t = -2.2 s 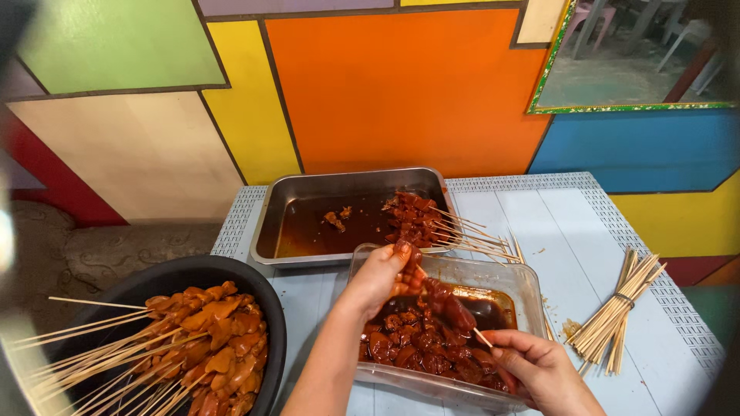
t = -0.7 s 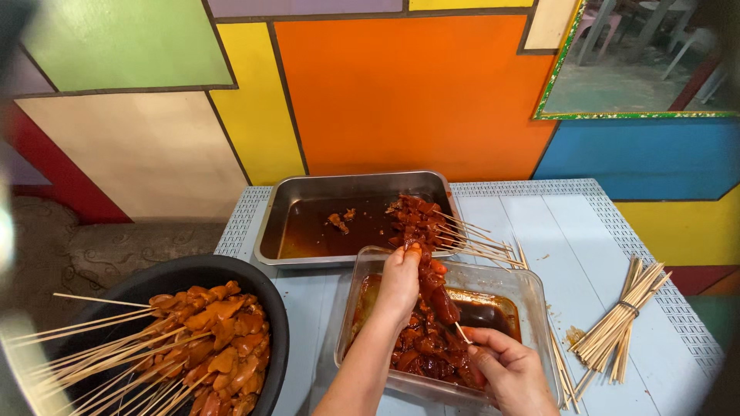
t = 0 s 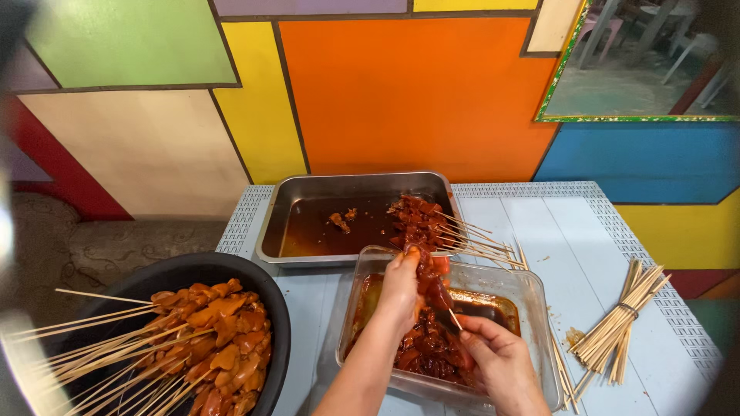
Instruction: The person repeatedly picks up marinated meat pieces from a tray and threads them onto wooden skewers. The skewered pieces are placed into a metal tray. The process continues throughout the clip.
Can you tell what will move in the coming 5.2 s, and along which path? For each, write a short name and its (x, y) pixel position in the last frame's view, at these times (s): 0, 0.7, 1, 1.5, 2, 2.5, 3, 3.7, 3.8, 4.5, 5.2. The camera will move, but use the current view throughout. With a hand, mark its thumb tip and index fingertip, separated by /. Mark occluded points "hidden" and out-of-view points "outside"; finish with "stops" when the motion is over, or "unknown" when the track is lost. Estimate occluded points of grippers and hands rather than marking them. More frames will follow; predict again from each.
wooden skewer with marinated meat: (441, 297) (430, 299) (427, 300) (432, 226) (450, 218) hidden hidden hidden hidden hidden hidden
wooden skewer: hidden hidden hidden hidden hidden hidden (540, 285) (569, 247) (562, 251) (469, 275) (482, 301)
marinated meat piece: (425, 263) (396, 252) (394, 249) (401, 212) hidden hidden hidden hidden hidden hidden hidden
left hand: (414, 248)/(432, 254) (406, 249)/(413, 256) (403, 248)/(408, 252) (433, 261)/(420, 260) (434, 368)/(423, 314) (422, 385)/(428, 324) (419, 350)/(421, 327) (416, 318)/(426, 307) (432, 325)/(449, 311) (458, 364)/(483, 352) (440, 320)/(453, 316)
right hand: (464, 332)/(455, 324) (459, 346)/(455, 331) (450, 344)/(450, 327) (474, 269)/(463, 262) (506, 212)/(503, 211) (542, 303)/(544, 300) (542, 297)/(539, 296) (575, 279)/(568, 272) (575, 286)/(564, 274) (500, 310)/(494, 294) (516, 332)/(514, 323)

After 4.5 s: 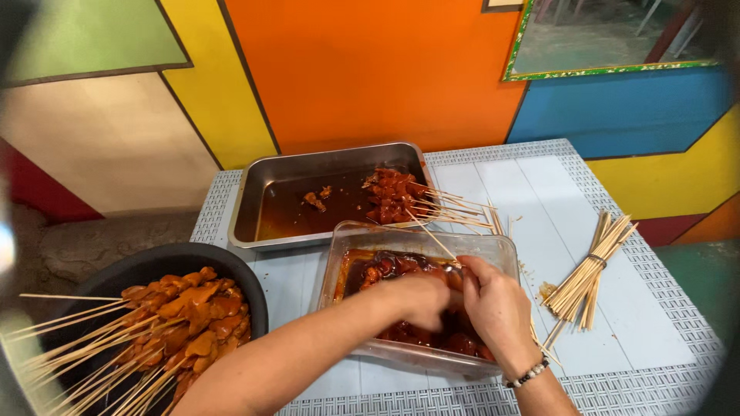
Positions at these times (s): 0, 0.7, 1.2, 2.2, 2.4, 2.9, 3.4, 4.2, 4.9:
wooden skewer: (435, 238) (450, 262) (430, 274) (439, 260) (442, 265) (427, 278) (427, 276) (421, 281) (412, 270)
marinated meat piece: hidden (423, 285) (384, 236) (389, 248) (385, 250) (381, 246) (379, 242) (380, 240) (382, 229)
left hand: (433, 326)/(458, 313) (415, 287)/(428, 281) (385, 238)/(390, 223) (397, 263)/(401, 235) (392, 253)/(393, 238) (374, 237)/(387, 238) (378, 234)/(391, 237) (382, 232)/(396, 241) (373, 218)/(396, 220)
right hand: (465, 269)/(460, 254) (482, 289)/(481, 281) (468, 306)/(463, 286) (479, 297)/(474, 281) (485, 301)/(477, 286) (465, 310)/(458, 298) (468, 307)/(461, 293) (455, 313)/(444, 307) (438, 305)/(428, 292)

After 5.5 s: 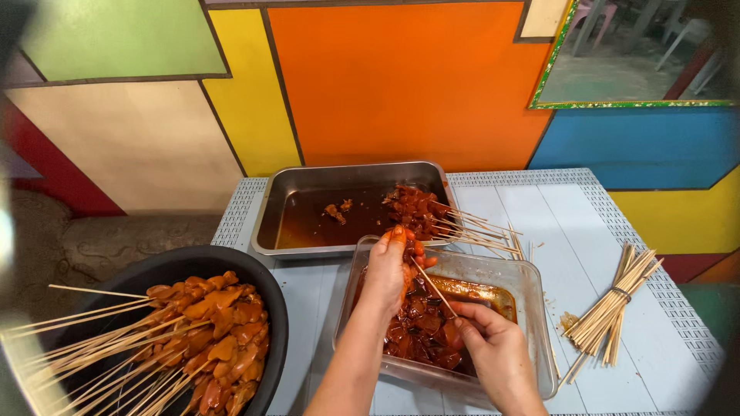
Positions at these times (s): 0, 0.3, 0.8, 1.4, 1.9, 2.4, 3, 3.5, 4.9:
wooden skewer: (435, 289) (430, 287) (418, 273) (453, 263) (474, 273) (471, 274) (450, 297) (450, 294) (436, 291)
marinated meat piece: (409, 245) (409, 247) (410, 250) (456, 270) (486, 288) (483, 289) (467, 313) (466, 308) (446, 305)
marinated meat piece: hidden hidden hidden hidden (447, 310) (432, 268) (400, 249) (400, 246) (410, 250)
left hand: (399, 230)/(413, 237) (402, 234)/(417, 241) (401, 232)/(415, 236) (434, 245)/(452, 255) (456, 337)/(461, 310) (444, 284)/(440, 271) (387, 242)/(391, 231) (394, 242)/(395, 232) (403, 236)/(415, 240)
right hand: (459, 323)/(453, 310) (451, 318)/(443, 307) (449, 310)/(443, 307) (482, 302)/(474, 288) (509, 320)/(498, 303) (511, 322)/(501, 306) (498, 342)/(488, 330) (495, 335)/(485, 323) (468, 333)/(462, 320)

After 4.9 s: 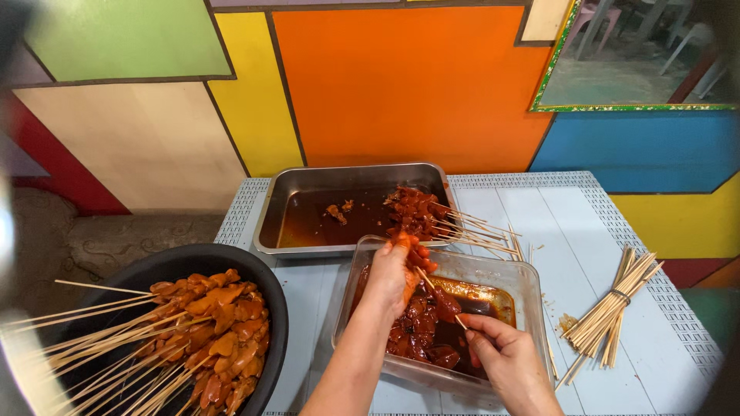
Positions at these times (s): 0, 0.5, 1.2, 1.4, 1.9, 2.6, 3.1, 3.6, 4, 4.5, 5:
wooden skewer: (436, 292) (433, 291) (451, 272) (482, 272) (488, 279) (469, 291) (452, 296) (449, 299) stops
marinated meat piece: (446, 306) (442, 306) (463, 289) (494, 289) (500, 295) (486, 310) (467, 311) (465, 315) stops
marinated meat piece: (410, 251) (413, 254) (442, 260) (472, 259) (476, 263) (458, 280) (439, 283) (436, 288) stops
marinated meat piece: hidden hidden hidden hidden (435, 306) (407, 256) (403, 250) (400, 249) (401, 248) stops
left hand: (403, 237)/(416, 241) (403, 239)/(413, 239) (428, 246)/(440, 252) (430, 281)/(440, 278) (429, 308)/(436, 296) (406, 253)/(414, 244) (393, 245)/(400, 235) (388, 244)/(395, 232) (389, 241)/(395, 234) (395, 243)/(402, 236) (394, 243)/(403, 237)
right hand: (467, 334)/(462, 322) (461, 336)/(453, 323) (484, 317)/(477, 307) (516, 318)/(507, 306) (522, 324)/(509, 310) (511, 339)/(499, 325) (493, 338)/(483, 331) (493, 343)/(481, 334) stops

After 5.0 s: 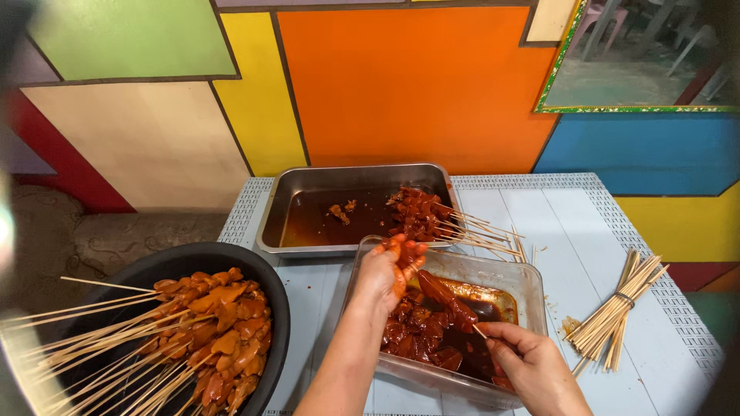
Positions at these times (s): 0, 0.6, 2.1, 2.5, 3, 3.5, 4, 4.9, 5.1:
wooden skewer: (446, 299) (451, 295) (440, 293) (438, 292) (437, 294) (443, 278) (450, 206) hidden hidden
marinated meat piece: (461, 314) (466, 311) (456, 314) (452, 312) (448, 312) (433, 271) hidden hidden hidden
marinated meat piece: (434, 287) (439, 282) (431, 284) (428, 283) (430, 284) (413, 255) hidden hidden hidden
marinated meat piece: (406, 252) (403, 250) (407, 248) (413, 253) (418, 258) (391, 236) hidden hidden hidden
left hand: (395, 243)/(404, 237) (389, 243)/(394, 234) (398, 238)/(409, 238) (401, 241)/(420, 243) (414, 248)/(426, 251) (398, 241)/(408, 232) (429, 333)/(416, 292) (411, 340)/(424, 322) (416, 319)/(420, 317)
right hand: (489, 344)/(480, 332) (495, 341)/(488, 326) (482, 342)/(472, 330) (477, 338)/(467, 327) (466, 341)/(459, 327) (486, 317)/(482, 301) (488, 205)/(476, 201) (544, 281)/(547, 280) (545, 281)/(543, 281)

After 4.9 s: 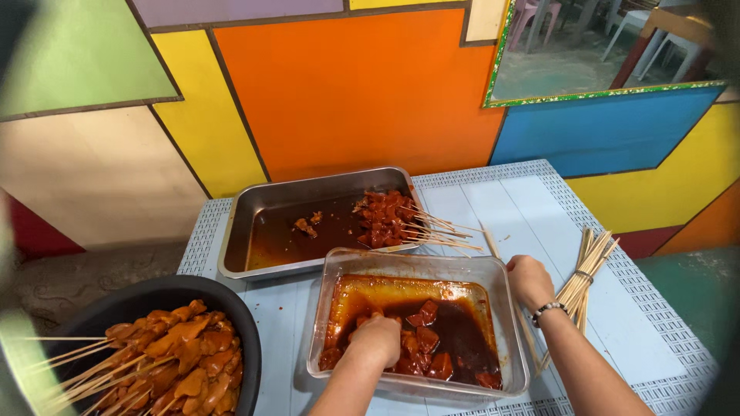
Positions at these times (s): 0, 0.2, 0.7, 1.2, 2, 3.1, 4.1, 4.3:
wooden skewer: hidden (503, 264) (503, 242) (453, 283) (444, 286) (420, 307) (417, 303) (415, 301)
marinated meat piece: hidden hidden hidden hidden (414, 306) (379, 273) (392, 266) (391, 266)
left hand: (383, 350)/(395, 329) (385, 327)/(390, 324) (392, 295)/(399, 293) (432, 334)/(454, 318) (395, 315)/(414, 305) (368, 263)/(369, 254) (384, 257)/(389, 242) (381, 256)/(393, 248)
right hand: (506, 272)/(508, 271) (507, 272)/(505, 273) (513, 260)/(505, 259) (478, 314)/(471, 307) (469, 310)/(466, 303) (451, 336)/(447, 326) (439, 330)/(433, 322) (437, 329)/(430, 321)

